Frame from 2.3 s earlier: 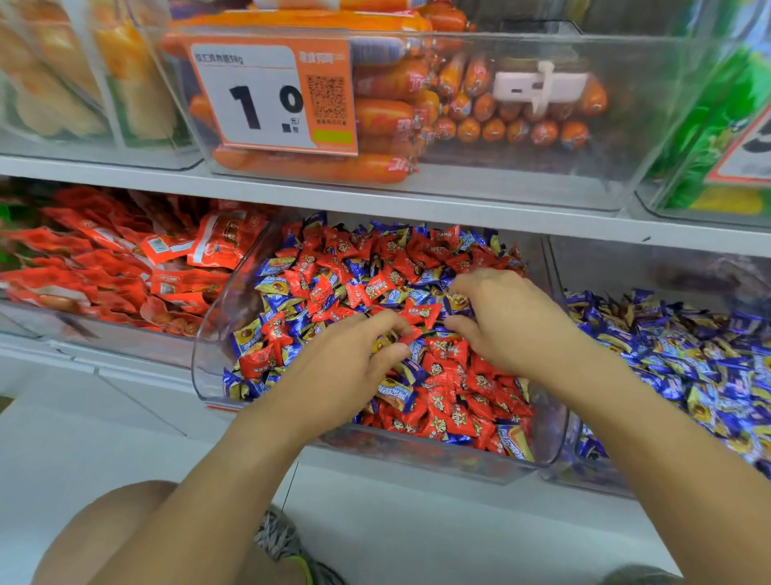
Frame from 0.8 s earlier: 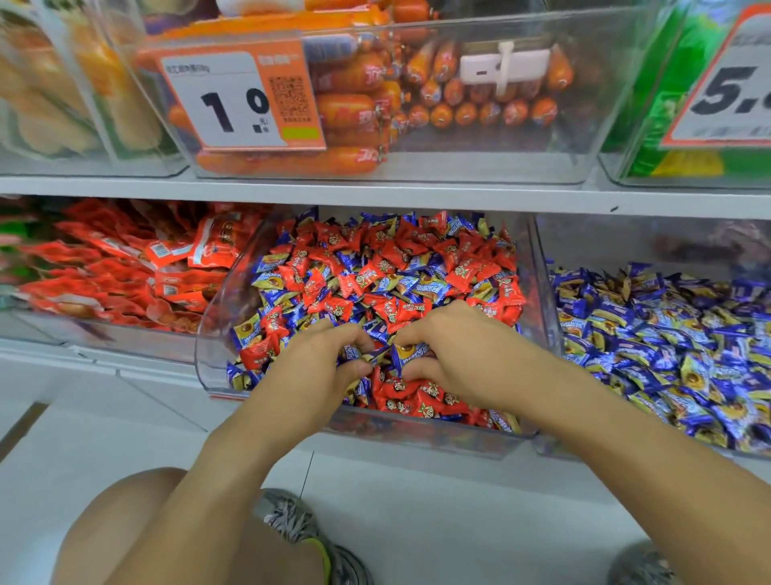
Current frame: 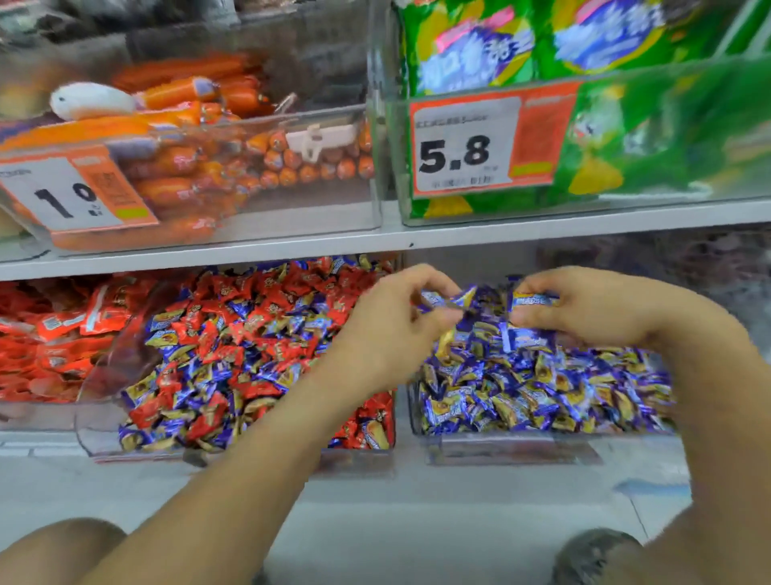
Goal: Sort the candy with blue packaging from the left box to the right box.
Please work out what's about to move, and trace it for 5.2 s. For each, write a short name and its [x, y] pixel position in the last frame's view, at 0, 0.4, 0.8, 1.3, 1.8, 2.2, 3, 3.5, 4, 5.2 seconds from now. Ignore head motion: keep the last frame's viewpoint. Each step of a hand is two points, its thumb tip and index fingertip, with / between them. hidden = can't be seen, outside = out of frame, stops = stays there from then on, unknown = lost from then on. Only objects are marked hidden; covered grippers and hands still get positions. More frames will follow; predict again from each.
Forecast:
bunch of blue-wrapped candies: hidden hidden hidden hidden hidden hidden [232, 342] [196, 349] [234, 382] [259, 402]
bunch of blue-wrapped candies: hidden hidden hidden hidden hidden hidden [310, 322] [313, 349] [327, 332] [301, 348]
left hand: [454, 312]/[458, 300] [461, 327]/[461, 296] [283, 406]/[276, 361] [244, 386]/[237, 363] [271, 376]/[262, 342] [274, 401]/[258, 336] [248, 345]/[241, 348] [212, 349]/[215, 354] [267, 396]/[245, 389] [270, 421]/[273, 370]
right hand: [505, 314]/[520, 322] [542, 316]/[523, 289] [308, 359]/[298, 346] [278, 388]/[269, 334] [285, 385]/[294, 326] [288, 397]/[282, 335] [294, 338]/[285, 314] [293, 359]/[292, 357] [310, 347]/[295, 332] [278, 366]/[286, 358]

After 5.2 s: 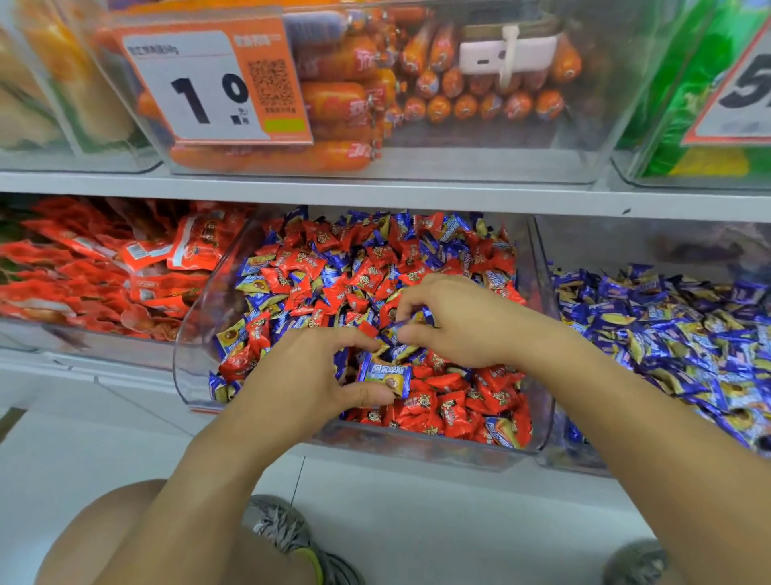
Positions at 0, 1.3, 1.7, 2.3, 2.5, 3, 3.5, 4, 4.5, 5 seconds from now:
bunch of blue-wrapped candies: [381, 374] [348, 346] [356, 318] [672, 298] hidden hidden hidden hidden hidden hidden
bunch of blue-wrapped candies: [418, 318] [408, 324] [473, 305] [733, 306] hidden hidden hidden hidden hidden hidden
bunch of blue-wrapped candies: hidden hidden hidden hidden hidden hidden hidden [323, 356] [329, 361] [325, 328]
left hand: [402, 400]/[389, 339] [392, 340]/[368, 345] [355, 310]/[360, 298] [694, 324]/[697, 290] [725, 368]/[724, 278] [391, 367]/[375, 325] [339, 350]/[345, 322] [304, 336]/[310, 294] [335, 363]/[346, 330] [326, 337]/[321, 333]
right hand: [393, 334]/[397, 327] [371, 332]/[392, 330] [427, 310]/[451, 315] [739, 276]/[704, 318] outside/[722, 285] [477, 370]/[459, 341] [382, 363]/[381, 313] [383, 355]/[350, 304] [380, 328]/[371, 315] [372, 349]/[360, 329]

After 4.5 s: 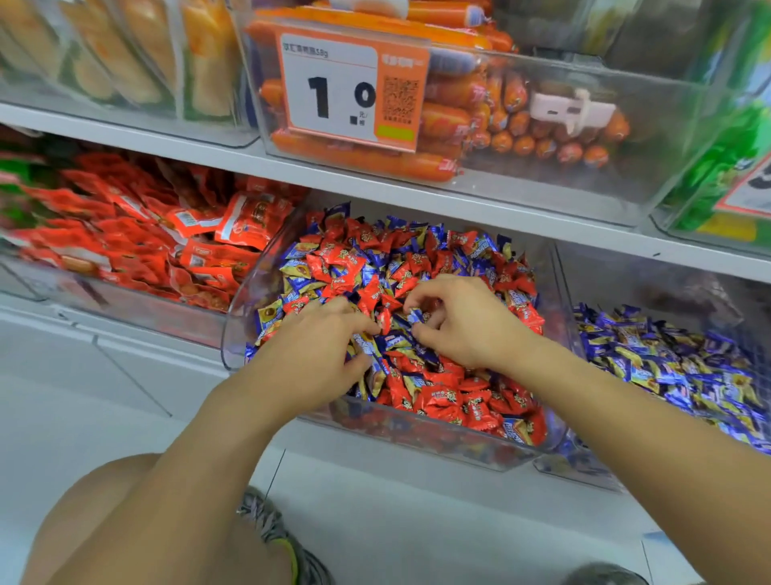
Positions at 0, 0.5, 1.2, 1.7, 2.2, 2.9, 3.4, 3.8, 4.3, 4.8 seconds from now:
bunch of blue-wrapped candies: [365, 350] [364, 318] [365, 320] [344, 301] [388, 317] hidden hidden [421, 305] [443, 336] [458, 304]
bunch of blue-wrapped candies: [416, 317] [420, 327] [447, 316] [430, 349] [481, 314] [480, 328] [461, 340] [467, 317] [561, 305] [595, 316]
left hand: [373, 352]/[383, 323] [366, 326]/[360, 323] [370, 326]/[386, 327] [373, 313]/[367, 315] [410, 311]/[407, 328] [454, 358]/[426, 336] [418, 323]/[404, 327] [410, 295]/[391, 317] [469, 350]/[459, 353] [460, 292]/[460, 290]
right hand: [414, 326]/[407, 313] [408, 343]/[397, 324] [424, 330]/[426, 320] [408, 366]/[414, 339] [446, 319]/[444, 329] [455, 343]/[454, 330] [441, 362]/[431, 331] [453, 323]/[465, 332] [551, 310]/[560, 330] [588, 313]/[588, 332]

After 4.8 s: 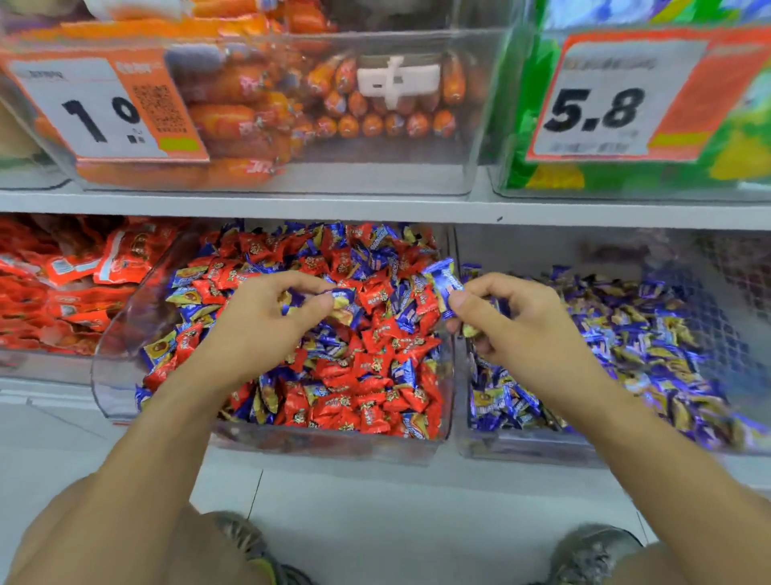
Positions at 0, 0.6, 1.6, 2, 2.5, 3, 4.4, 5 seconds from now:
bunch of blue-wrapped candies: [335, 304] [565, 315] hidden hidden hidden hidden hidden hidden
bunch of blue-wrapped candies: [458, 293] [631, 318] hidden hidden hidden hidden hidden hidden
bunch of blue-wrapped candies: hidden hidden hidden hidden hidden [278, 285] [283, 287] [539, 299]
bunch of blue-wrapped candies: hidden hidden hidden hidden [373, 298] [378, 323] [381, 273] [576, 286]
left hand: [333, 292]/[335, 290] [588, 343]/[603, 305] [313, 348]/[301, 329] [328, 324]/[321, 281] [317, 324]/[326, 300] [281, 270]/[286, 292] [301, 298]/[311, 293] [545, 307]/[581, 247]
right hand: [451, 291]/[453, 311] [630, 263]/[614, 304] [339, 284]/[343, 234] [312, 366]/[309, 298] [361, 302]/[349, 288] [365, 338]/[361, 319] [375, 256]/[359, 259] [577, 241]/[580, 293]

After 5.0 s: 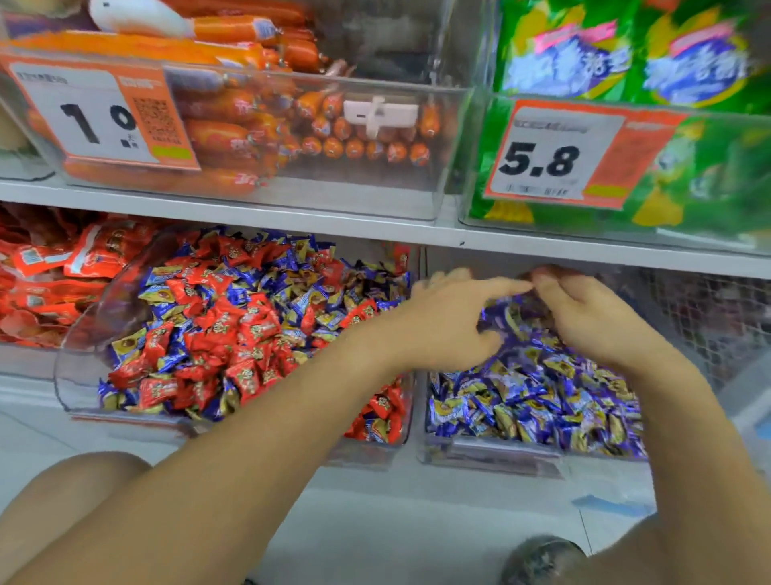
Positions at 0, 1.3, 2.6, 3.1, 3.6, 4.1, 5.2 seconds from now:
bunch of blue-wrapped candies: hidden [301, 348] [258, 300] [311, 372] [288, 303] [481, 314] hidden
bunch of blue-wrapped candies: hidden [355, 351] [337, 339] [365, 296] [400, 290] [539, 299] hidden
left hand: [500, 325]/[534, 273] [311, 357]/[321, 327] [284, 284]/[292, 306] [341, 399]/[341, 365] [344, 313]/[335, 303] [506, 320]/[510, 284] [290, 335]/[286, 316]
right hand: [532, 267]/[533, 314] [350, 364]/[326, 324] [317, 357]/[329, 332] [356, 305]/[350, 292] [379, 278]/[379, 297] [523, 302]/[510, 304] [322, 335]/[315, 265]

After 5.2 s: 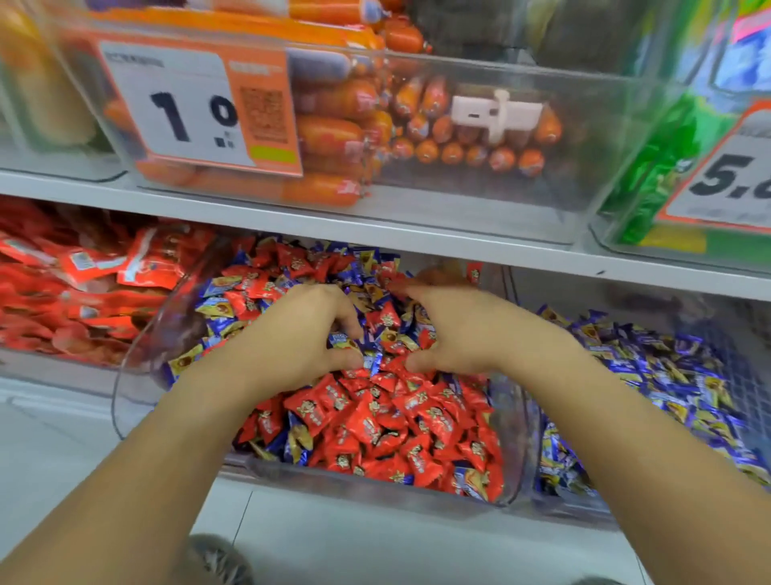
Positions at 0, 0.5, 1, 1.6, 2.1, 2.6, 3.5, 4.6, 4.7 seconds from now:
bunch of blue-wrapped candies: hidden [316, 335] [312, 336] [352, 337] [352, 350] [355, 359] [347, 320] [310, 295] [307, 300]
bunch of blue-wrapped candies: hidden [404, 344] [403, 343] [399, 363] [422, 316] [403, 335] [424, 305] [371, 325] [365, 330]
left hand: [366, 362]/[360, 339] [346, 359]/[350, 316] [341, 359]/[332, 338] [380, 362]/[363, 328] [373, 390]/[365, 327] [370, 383]/[368, 348] [363, 350]/[373, 317] [338, 307]/[331, 323] [340, 305]/[332, 321]
right hand: [399, 362]/[388, 281] [413, 352]/[406, 343] [372, 372]/[368, 335] [384, 394]/[376, 365] [388, 331]/[404, 331] [379, 355]/[389, 338] [406, 313]/[409, 304] [347, 353]/[372, 343] [339, 358]/[381, 342]

